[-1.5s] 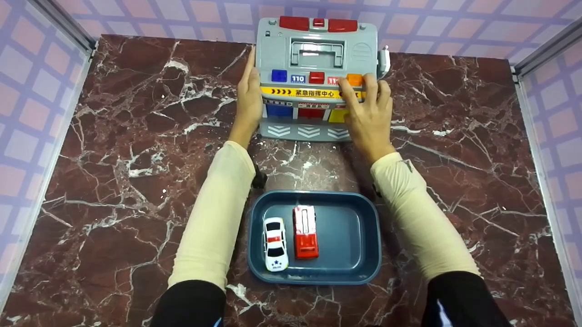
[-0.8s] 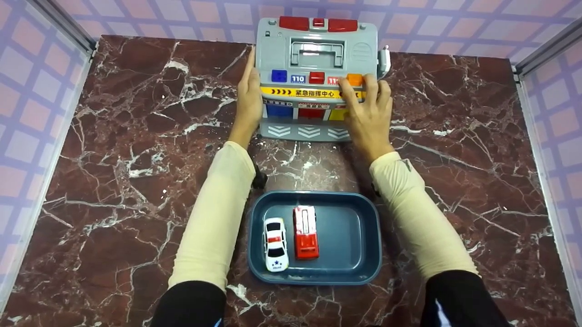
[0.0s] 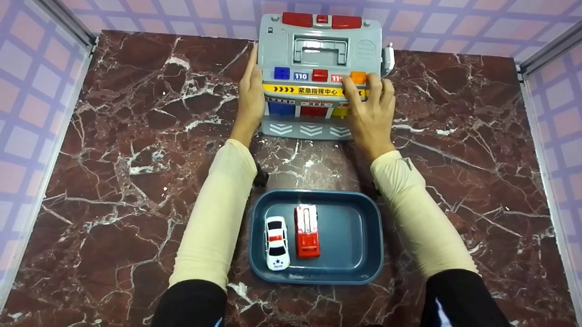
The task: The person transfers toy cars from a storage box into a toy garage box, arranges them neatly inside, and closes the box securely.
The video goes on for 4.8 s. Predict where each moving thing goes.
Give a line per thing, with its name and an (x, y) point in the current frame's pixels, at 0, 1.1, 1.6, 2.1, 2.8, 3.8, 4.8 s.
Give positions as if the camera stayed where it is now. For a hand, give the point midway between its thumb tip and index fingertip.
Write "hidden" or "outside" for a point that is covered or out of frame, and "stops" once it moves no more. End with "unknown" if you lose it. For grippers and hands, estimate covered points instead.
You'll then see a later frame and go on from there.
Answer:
right hand: (349, 84) (331, 92) (313, 96) (315, 93) (314, 91) (312, 164) (300, 214)

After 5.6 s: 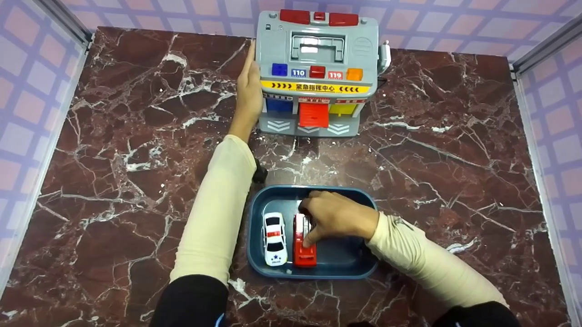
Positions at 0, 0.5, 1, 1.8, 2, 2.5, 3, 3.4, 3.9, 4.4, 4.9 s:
red toy fire truck: (305, 240) (304, 240) (299, 240) (305, 231) (307, 219) (312, 198) (314, 188) (315, 183) (318, 172) (321, 165) (323, 158)
right hand: (301, 227) (309, 227) (299, 225) (296, 211) (300, 200) (307, 177) (309, 167) (311, 165) (314, 156) (321, 149) (322, 141)

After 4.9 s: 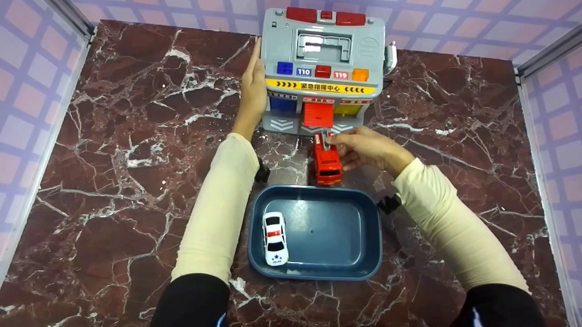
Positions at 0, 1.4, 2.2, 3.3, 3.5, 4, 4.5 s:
red toy fire truck: (326, 158) (321, 151) (318, 147) (316, 145) (316, 145) stops
right hand: (326, 141) (319, 135) (318, 129) (317, 127) (317, 127) (317, 125) (320, 120)

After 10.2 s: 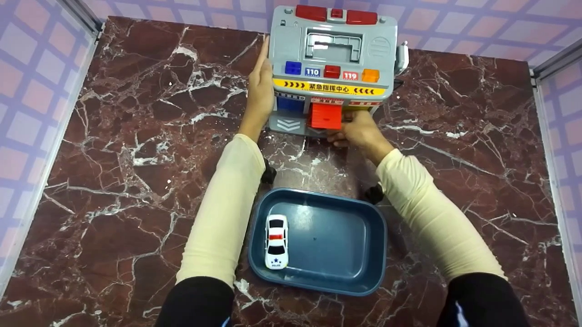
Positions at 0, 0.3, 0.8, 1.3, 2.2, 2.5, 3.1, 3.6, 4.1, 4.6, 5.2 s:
right hand: (326, 119) (327, 118) (330, 115) (331, 112) (330, 110) (328, 110) (328, 110) (328, 107) (335, 111) (337, 97) (327, 90)

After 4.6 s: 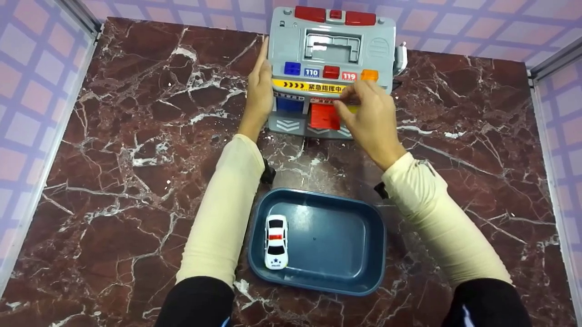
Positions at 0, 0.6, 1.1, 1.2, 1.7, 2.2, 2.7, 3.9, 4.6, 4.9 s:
right hand: (336, 97) (326, 91) (327, 89) (327, 88) (328, 85) (328, 84) (330, 83) (333, 82) stops

